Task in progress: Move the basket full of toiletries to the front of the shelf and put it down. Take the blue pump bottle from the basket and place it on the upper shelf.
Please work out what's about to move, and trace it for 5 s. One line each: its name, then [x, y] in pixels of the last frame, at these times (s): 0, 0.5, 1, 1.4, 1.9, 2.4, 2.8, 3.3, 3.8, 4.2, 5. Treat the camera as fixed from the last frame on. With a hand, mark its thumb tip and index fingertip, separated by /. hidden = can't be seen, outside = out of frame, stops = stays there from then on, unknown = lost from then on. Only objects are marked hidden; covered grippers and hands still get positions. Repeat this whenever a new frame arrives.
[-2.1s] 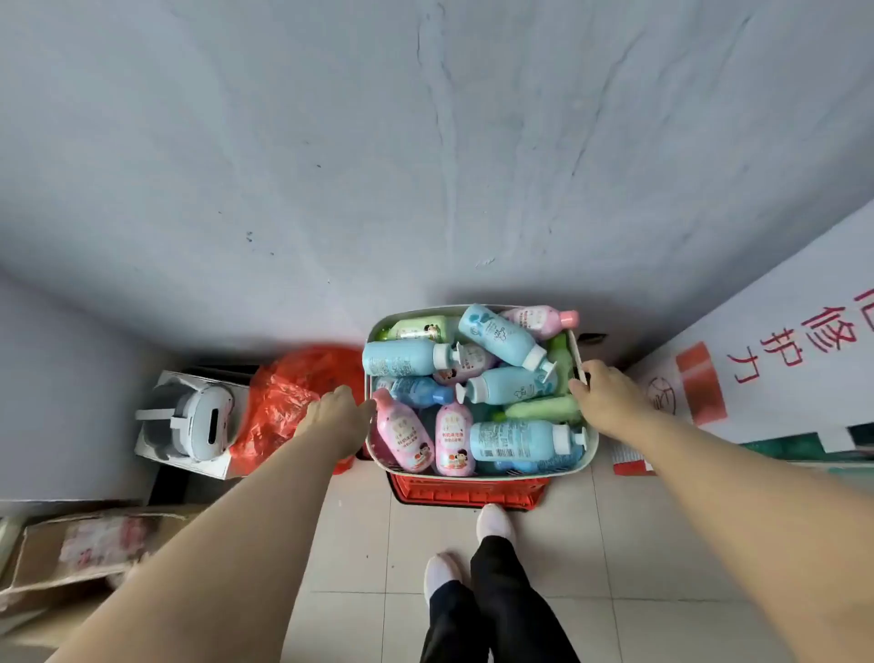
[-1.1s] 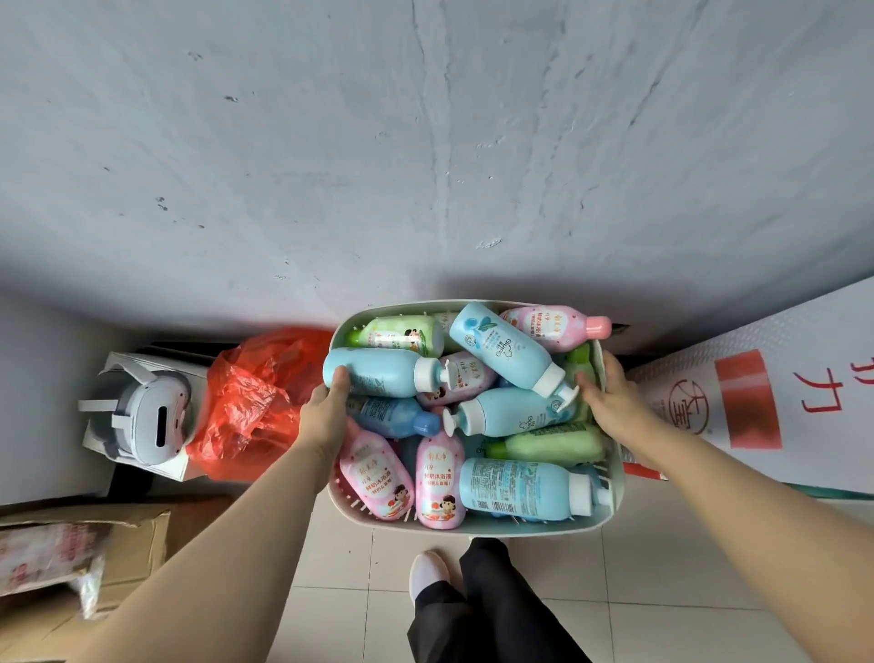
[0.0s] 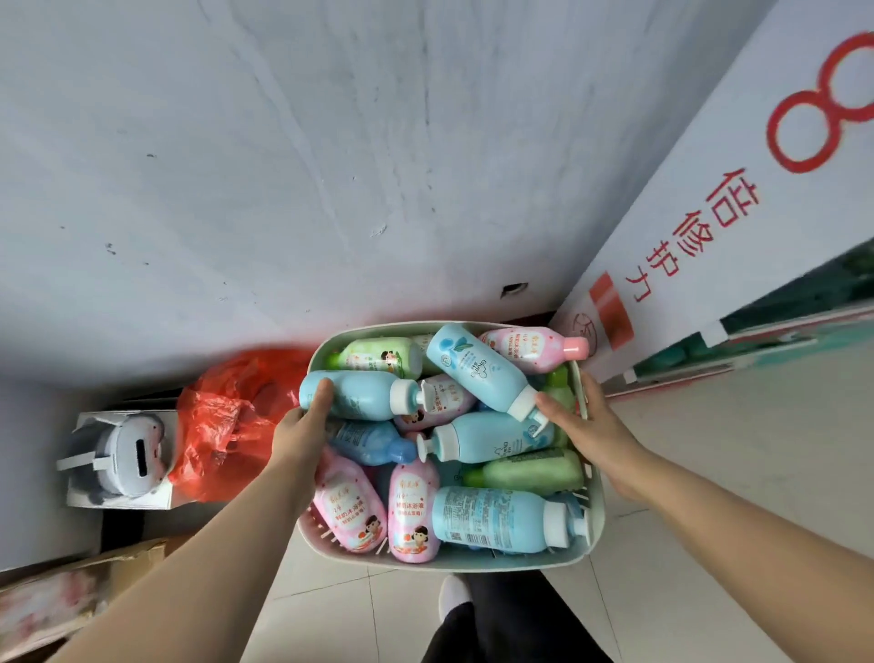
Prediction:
pale green plastic basket: [451, 446] [615, 633] outside outside outside outside outside outside outside stops
light blue pump bottle: [482, 372] [728, 591] outside outside outside outside outside outside outside stops
light blue pump bottle: [359, 395] [566, 541] outside outside outside outside outside outside outside stops
light blue pump bottle: [489, 437] [689, 660] outside outside outside outside outside outside outside stops
light blue pump bottle: [501, 521] outside outside outside outside outside outside outside outside outside outside
pink bottle with pink cap: [531, 349] [802, 591] outside outside outside outside outside outside outside stops
left hand: [327, 378]/[330, 403] [528, 498]/[506, 489] outside outside outside outside outside outside outside outside outside
right hand: [536, 397]/[554, 364] outside/[816, 619] outside outside outside outside outside outside outside outside outside

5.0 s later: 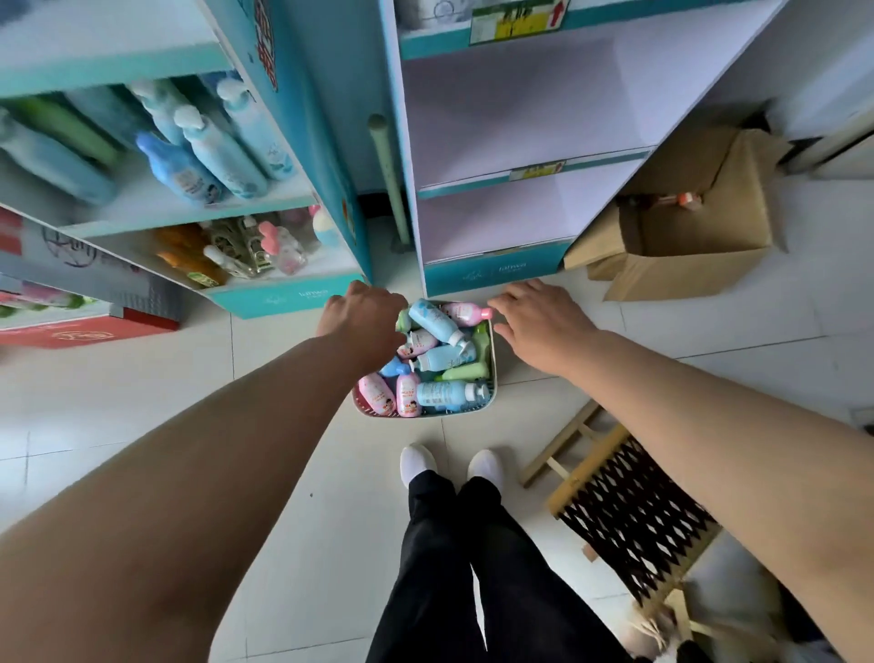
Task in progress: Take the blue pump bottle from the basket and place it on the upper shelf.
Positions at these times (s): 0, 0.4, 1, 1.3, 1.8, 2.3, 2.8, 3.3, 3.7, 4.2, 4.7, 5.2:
left hand: [403, 329]/[400, 302] [378, 280]/[372, 248] [405, 243]/[400, 214] [399, 243]/[388, 216] [398, 281]/[393, 272] [396, 323]/[392, 312] [444, 326]/[438, 314] [422, 363]/[413, 344] [405, 358]/[394, 340] [394, 346]/[385, 329] [386, 347]/[379, 325] [395, 341]/[383, 321]
right hand: [492, 319]/[489, 296] [461, 303]/[469, 288] [504, 253]/[511, 246] [472, 226]/[470, 220] [456, 254]/[444, 248] [441, 300]/[429, 295] [486, 307]/[471, 304] [492, 327]/[475, 317] [470, 329]/[455, 321] [455, 337]/[437, 346] [433, 329]/[415, 306] [429, 325]/[421, 296]

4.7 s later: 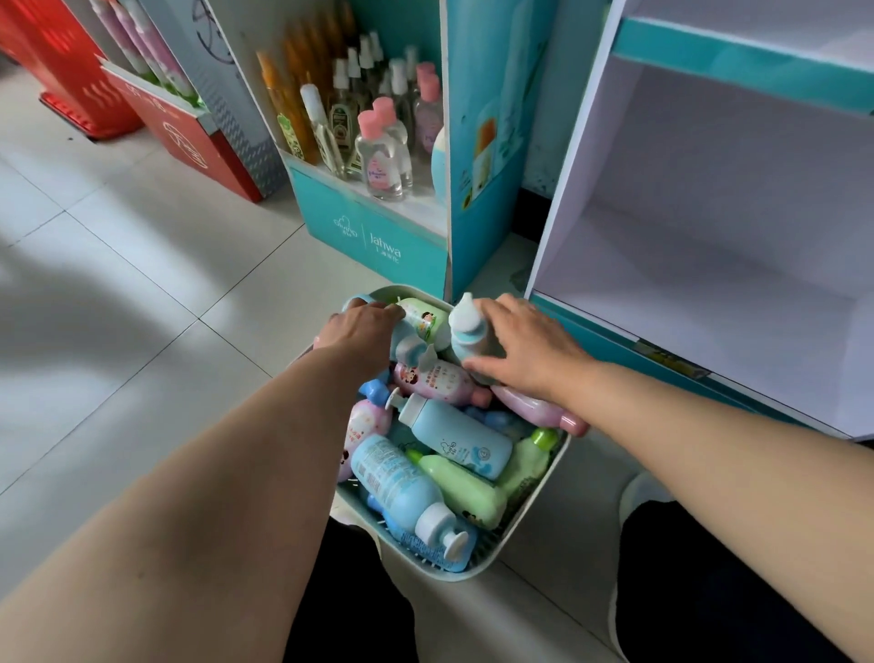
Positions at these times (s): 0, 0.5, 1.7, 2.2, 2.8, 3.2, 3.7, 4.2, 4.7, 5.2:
light blue pump bottle: [474, 342] [486, 360] [720, 325] outside outside outside outside outside outside outside
light blue pump bottle: [393, 332] [402, 332] [492, 309] outside outside outside outside outside outside outside
left hand: [381, 340]/[402, 306] [402, 344]/[411, 306] [551, 296]/[498, 246] unknown
right hand: [463, 359]/[466, 306] [465, 353]/[490, 310] [672, 337]/[766, 207] unknown

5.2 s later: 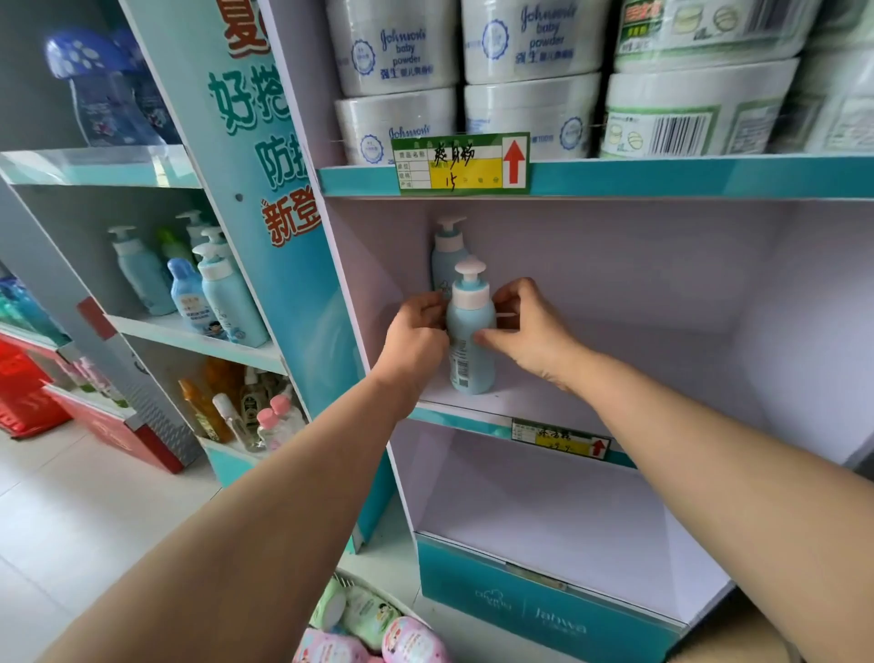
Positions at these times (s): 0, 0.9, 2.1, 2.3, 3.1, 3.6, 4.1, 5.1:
light blue pump bottle: [470, 334] [447, 324] [435, 294] [437, 283] stops
light blue pump bottle: outside outside outside outside outside outside outside [394, 662]
left hand: [436, 352]/[442, 304] [400, 357]/[420, 346] [323, 442]/[330, 437] [315, 451]/[324, 442] [210, 655]/[225, 640] outside outside outside
right hand: [470, 335]/[491, 299] [431, 325]/[456, 286] [423, 302]/[461, 269] [433, 322]/[471, 285] [349, 636]/[336, 620] outside outside/[334, 659] outside/[390, 612]

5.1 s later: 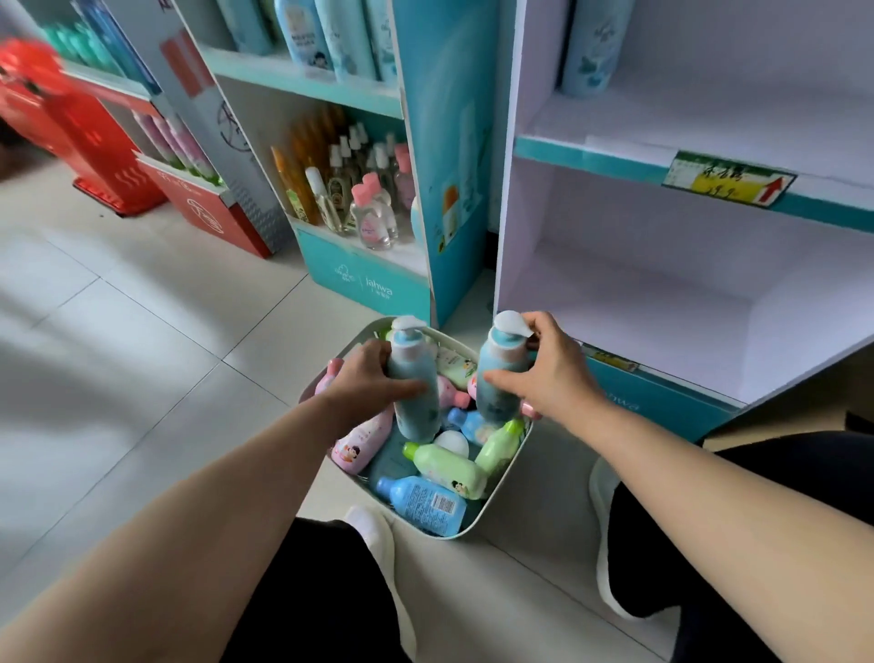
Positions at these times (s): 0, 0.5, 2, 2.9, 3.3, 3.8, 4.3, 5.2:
light blue pump bottle: [501, 372] [608, 154] [579, 39] hidden hidden hidden hidden hidden
light blue pump bottle: [414, 385] [452, 239] [507, 120] [606, 43] [580, 36] [567, 51] [565, 43] [563, 39]
left hand: [428, 387]/[409, 362] [475, 234]/[443, 198] [535, 104]/[497, 68] [620, 26]/outside [519, 56]/[539, 40] [515, 112]/[536, 103] [552, 114]/[579, 71] [565, 105]/[582, 60]
right hand: [484, 375]/[510, 328] [594, 142]/[637, 80] [585, 5]/outside [615, 59]/outside [570, 58]/outside [551, 32]/outside outside outside

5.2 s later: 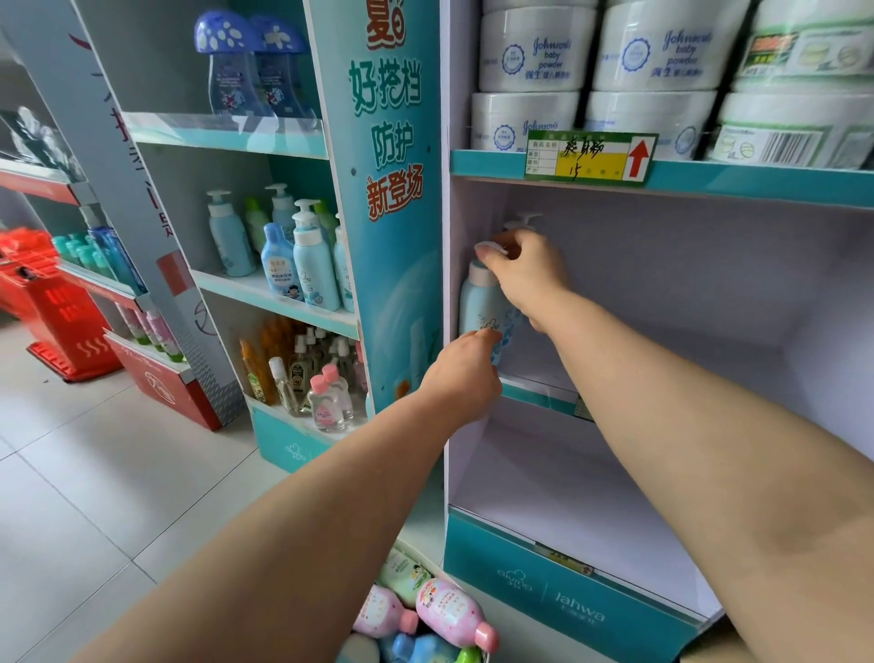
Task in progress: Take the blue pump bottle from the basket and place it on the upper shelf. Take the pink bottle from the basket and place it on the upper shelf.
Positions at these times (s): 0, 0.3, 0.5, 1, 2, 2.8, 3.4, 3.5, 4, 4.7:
light blue pump bottle: [481, 308] [482, 306] [484, 310] [480, 343] [480, 343] [480, 343] [480, 343] [480, 343] hidden hidden
pink bottle with pink cap: [453, 612] [453, 612] [453, 612] [453, 612] hidden [447, 612] [446, 613] [441, 615] [421, 634] [445, 621]
left hand: [484, 361]/[495, 326] [479, 365]/[495, 328] [449, 366]/[482, 337] [386, 425]/[404, 396] [228, 618]/[249, 592] [329, 595]/[345, 570] [322, 606]/[321, 587] [311, 612]/[303, 600] [330, 603]/[338, 580] [386, 625]/[401, 608]
right hand: [479, 240]/[490, 239] [478, 240]/[481, 241] [480, 250]/[498, 240] [477, 396]/[464, 390] [388, 635]/[388, 623] [469, 645]/[477, 606] [468, 614]/[470, 589] [456, 606]/[454, 582] [419, 617]/[413, 593] [456, 612]/[457, 590]

